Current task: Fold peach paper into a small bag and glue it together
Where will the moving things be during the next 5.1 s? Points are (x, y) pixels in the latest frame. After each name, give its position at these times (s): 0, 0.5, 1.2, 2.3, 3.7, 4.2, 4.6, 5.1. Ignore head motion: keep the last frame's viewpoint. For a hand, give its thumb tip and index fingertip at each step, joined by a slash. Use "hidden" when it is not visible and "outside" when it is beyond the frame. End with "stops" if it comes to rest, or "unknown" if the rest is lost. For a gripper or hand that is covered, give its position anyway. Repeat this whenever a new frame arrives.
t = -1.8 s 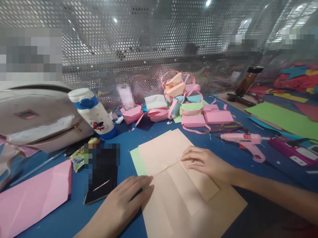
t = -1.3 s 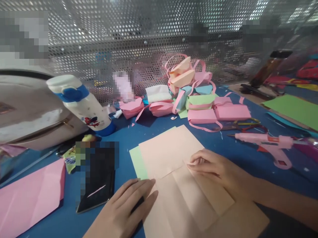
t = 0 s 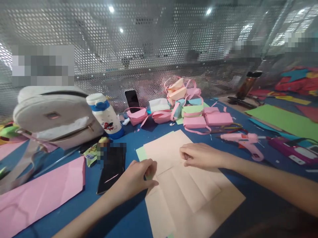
creased peach paper sheet: (181, 196) (174, 187) (174, 186) (168, 171) (168, 170) (165, 163) (163, 163) (162, 164)
left hand: (158, 183)/(152, 178) (156, 163)/(154, 165) (158, 163)/(158, 174) (152, 157)/(148, 171) (153, 161)/(152, 165) (145, 151)/(146, 147) (139, 148)/(145, 151) (141, 149)/(143, 149)
right hand: (185, 163)/(187, 161) (176, 154)/(179, 158) (176, 153)/(187, 159) (177, 148)/(183, 154) (176, 151)/(185, 154) (180, 141)/(179, 144) (181, 139)/(184, 146) (185, 136)/(187, 147)

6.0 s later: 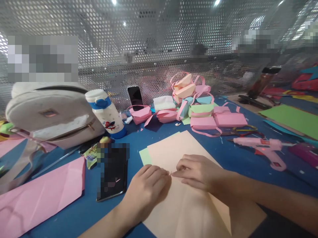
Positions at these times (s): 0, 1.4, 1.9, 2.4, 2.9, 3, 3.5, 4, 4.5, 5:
creased peach paper sheet: (184, 208) (184, 216) (187, 211) (195, 212) (183, 203) (182, 203) (182, 202) (184, 203) (184, 211) (185, 220)
left hand: (165, 180)/(171, 179) (166, 209)/(173, 191) (165, 203)/(174, 191) (174, 205)/(181, 183) (183, 225)/(179, 184) (183, 226)/(179, 182) (186, 229)/(182, 178) (184, 216)/(183, 179) (183, 216)/(183, 182) (151, 217)/(156, 199)
right hand: (181, 181)/(172, 176) (161, 186)/(151, 181) (185, 177)/(176, 167) (204, 172)/(205, 176) (177, 169)/(173, 171) (177, 170)/(173, 173) (184, 182)/(173, 175) (188, 176)/(177, 171) (203, 175)/(195, 175) (182, 165)/(187, 171)

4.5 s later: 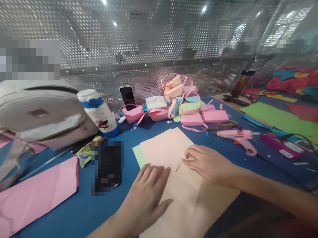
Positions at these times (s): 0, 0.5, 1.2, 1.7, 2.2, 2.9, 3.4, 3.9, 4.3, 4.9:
creased peach paper sheet: (173, 195) (174, 202) (171, 192) (169, 191) (171, 197) (169, 198) (170, 196) (174, 181) (160, 167) (164, 174)
left hand: (172, 199)/(172, 171) (144, 203)/(148, 188) (148, 175)/(149, 165) (144, 166)/(149, 164) (147, 160)/(142, 170) (143, 160)/(142, 160) (161, 150)/(159, 144) (144, 148)/(137, 139) (147, 148)/(145, 141) (151, 153)/(148, 149)
right hand: (189, 164)/(183, 165) (171, 157)/(176, 162) (184, 162)/(176, 152) (178, 163)/(174, 161) (178, 158)/(183, 164) (185, 162)/(189, 165) (172, 164)/(168, 163) (169, 144)/(175, 147) (169, 148)/(173, 142) (174, 141)/(173, 140)

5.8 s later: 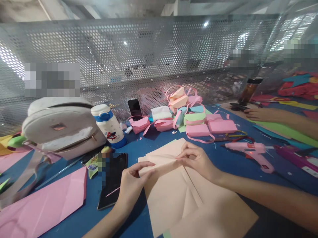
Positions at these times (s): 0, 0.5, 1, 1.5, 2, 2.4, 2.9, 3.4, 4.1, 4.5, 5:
creased peach paper sheet: (168, 188) (168, 188) (168, 185) (168, 185) (170, 192) (168, 190) (170, 187) (168, 188) (178, 209) (185, 215) (179, 219)
left hand: (154, 169)/(153, 166) (154, 169)/(153, 167) (152, 169)/(152, 167) (153, 170)/(153, 168) (156, 171)/(156, 170) (155, 170)/(154, 169) (155, 171)/(155, 164) (153, 171)/(154, 168) (171, 164)/(174, 169) (152, 186)/(154, 191) (143, 189)/(146, 191)
right hand: (176, 159)/(176, 161) (177, 160)/(176, 154) (176, 159)/(176, 158) (175, 159)/(177, 162) (172, 168)/(170, 164) (173, 165)/(171, 160) (176, 163)/(173, 161) (177, 164)/(178, 165) (177, 164)/(177, 164) (185, 167)/(186, 164) (184, 164)/(186, 162)

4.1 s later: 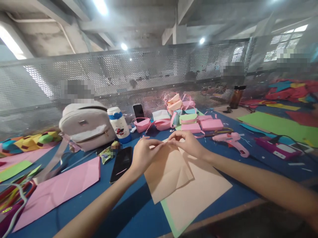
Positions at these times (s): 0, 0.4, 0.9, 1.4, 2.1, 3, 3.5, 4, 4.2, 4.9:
creased peach paper sheet: (167, 171) (171, 171) (168, 175) (162, 158) (163, 149) (162, 145) (162, 146) (167, 151) (166, 153) (162, 148)
left hand: (163, 142)/(166, 148) (150, 153)/(152, 160) (144, 155)/(146, 160) (139, 142)/(140, 143) (154, 151)/(153, 152) (153, 152)/(154, 150) (156, 140)/(157, 136) (168, 134)/(171, 137) (166, 137)/(168, 141) (144, 147)/(146, 149)
right hand: (167, 141)/(168, 143) (172, 142)/(174, 143) (172, 142)/(175, 143) (174, 152)/(177, 154) (175, 144)/(179, 143) (176, 147)/(176, 149) (176, 136)/(175, 138) (169, 131)/(169, 133) (167, 130)/(168, 133) (168, 128)/(171, 130)

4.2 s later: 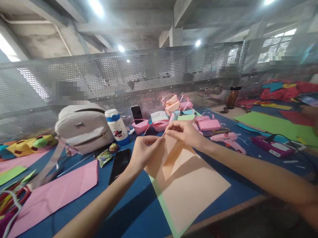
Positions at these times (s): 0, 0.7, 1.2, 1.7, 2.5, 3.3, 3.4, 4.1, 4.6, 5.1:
creased peach paper sheet: (164, 154) (161, 149) (161, 153) (162, 158) (160, 161) (165, 150) (166, 150) (163, 154) stops
left hand: (165, 139)/(167, 142) (143, 149)/(144, 151) (160, 140)/(156, 150) (161, 139)/(158, 147) (153, 151)/(153, 159) (161, 157)/(166, 152) (165, 163)/(169, 160) (153, 162)/(157, 153) (154, 161)/(148, 143) (148, 149)/(144, 138)
right hand: (166, 132)/(167, 134) (167, 129)/(170, 131) (161, 134)/(163, 135) (166, 140)/(168, 140) (171, 157)/(169, 151) (176, 146)/(175, 148) (177, 147)/(178, 150) (180, 148)/(176, 143) (177, 149)/(175, 143) (177, 146)/(177, 139)

